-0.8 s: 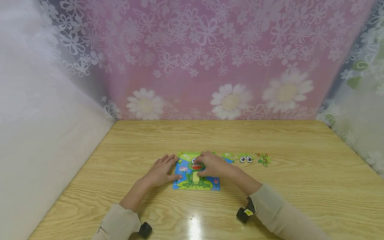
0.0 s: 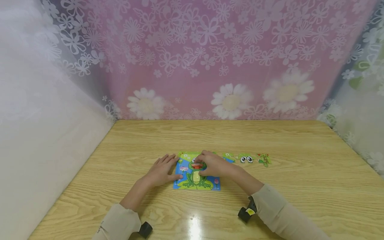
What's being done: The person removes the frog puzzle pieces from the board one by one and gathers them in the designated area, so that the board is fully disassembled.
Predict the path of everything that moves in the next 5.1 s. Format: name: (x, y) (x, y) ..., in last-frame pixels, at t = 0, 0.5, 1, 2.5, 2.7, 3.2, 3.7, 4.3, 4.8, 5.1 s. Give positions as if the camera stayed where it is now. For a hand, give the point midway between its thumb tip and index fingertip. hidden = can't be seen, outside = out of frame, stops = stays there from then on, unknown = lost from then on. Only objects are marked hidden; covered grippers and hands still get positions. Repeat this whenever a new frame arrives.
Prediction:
puzzle piece with frog mouth: (197, 167) (203, 164) (221, 163) (250, 172) stops
right hand: (200, 169) (206, 166) (224, 164) (254, 173) (254, 174) (253, 173) (235, 166) (214, 168) stops

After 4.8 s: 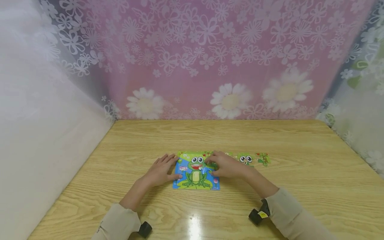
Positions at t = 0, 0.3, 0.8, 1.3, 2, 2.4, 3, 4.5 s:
puzzle piece with pond and lily pad: (211, 168) (210, 168) (211, 167) (223, 165) (251, 165) (264, 167) (268, 171) (268, 172)
right hand: (211, 169) (211, 169) (213, 166) (225, 164) (253, 165) (266, 167) (272, 172) (270, 172)

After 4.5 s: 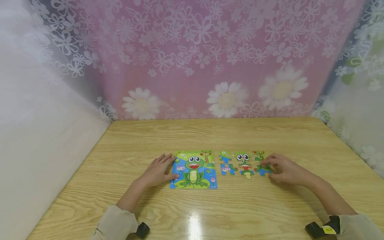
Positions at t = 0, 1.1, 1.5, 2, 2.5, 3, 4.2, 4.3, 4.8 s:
corner puzzle piece with lotus bud: (178, 183) (178, 183) (178, 183) (178, 181) (178, 180) (180, 176) (229, 180) (230, 182) (231, 186)
right hand: (267, 170) (211, 164) (193, 170) (187, 175) (187, 175) (189, 172) (235, 176) (236, 178) (237, 182)

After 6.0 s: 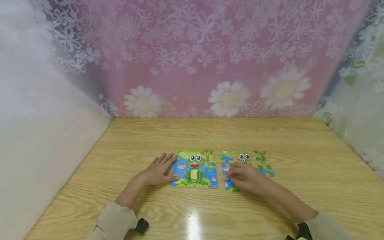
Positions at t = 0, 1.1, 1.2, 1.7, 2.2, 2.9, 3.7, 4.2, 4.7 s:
puzzle piece with frog belly: (194, 179) (194, 179) (194, 179) (195, 178) (203, 175) (238, 179) (251, 185) (251, 186) (250, 189)
right hand: (232, 179) (201, 177) (201, 177) (202, 176) (212, 172) (246, 177) (259, 185) (260, 188) (248, 180)

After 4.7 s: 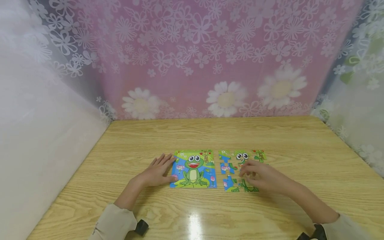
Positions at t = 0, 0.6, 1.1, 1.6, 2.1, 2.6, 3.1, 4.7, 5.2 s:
corner puzzle piece with blue water: (209, 181) (209, 181) (209, 180) (209, 180) (209, 179) (209, 178) (217, 176) (270, 184) (271, 186)
right hand: (246, 179) (214, 177) (209, 179) (209, 177) (208, 177) (209, 178) (218, 175) (273, 184) (273, 187)

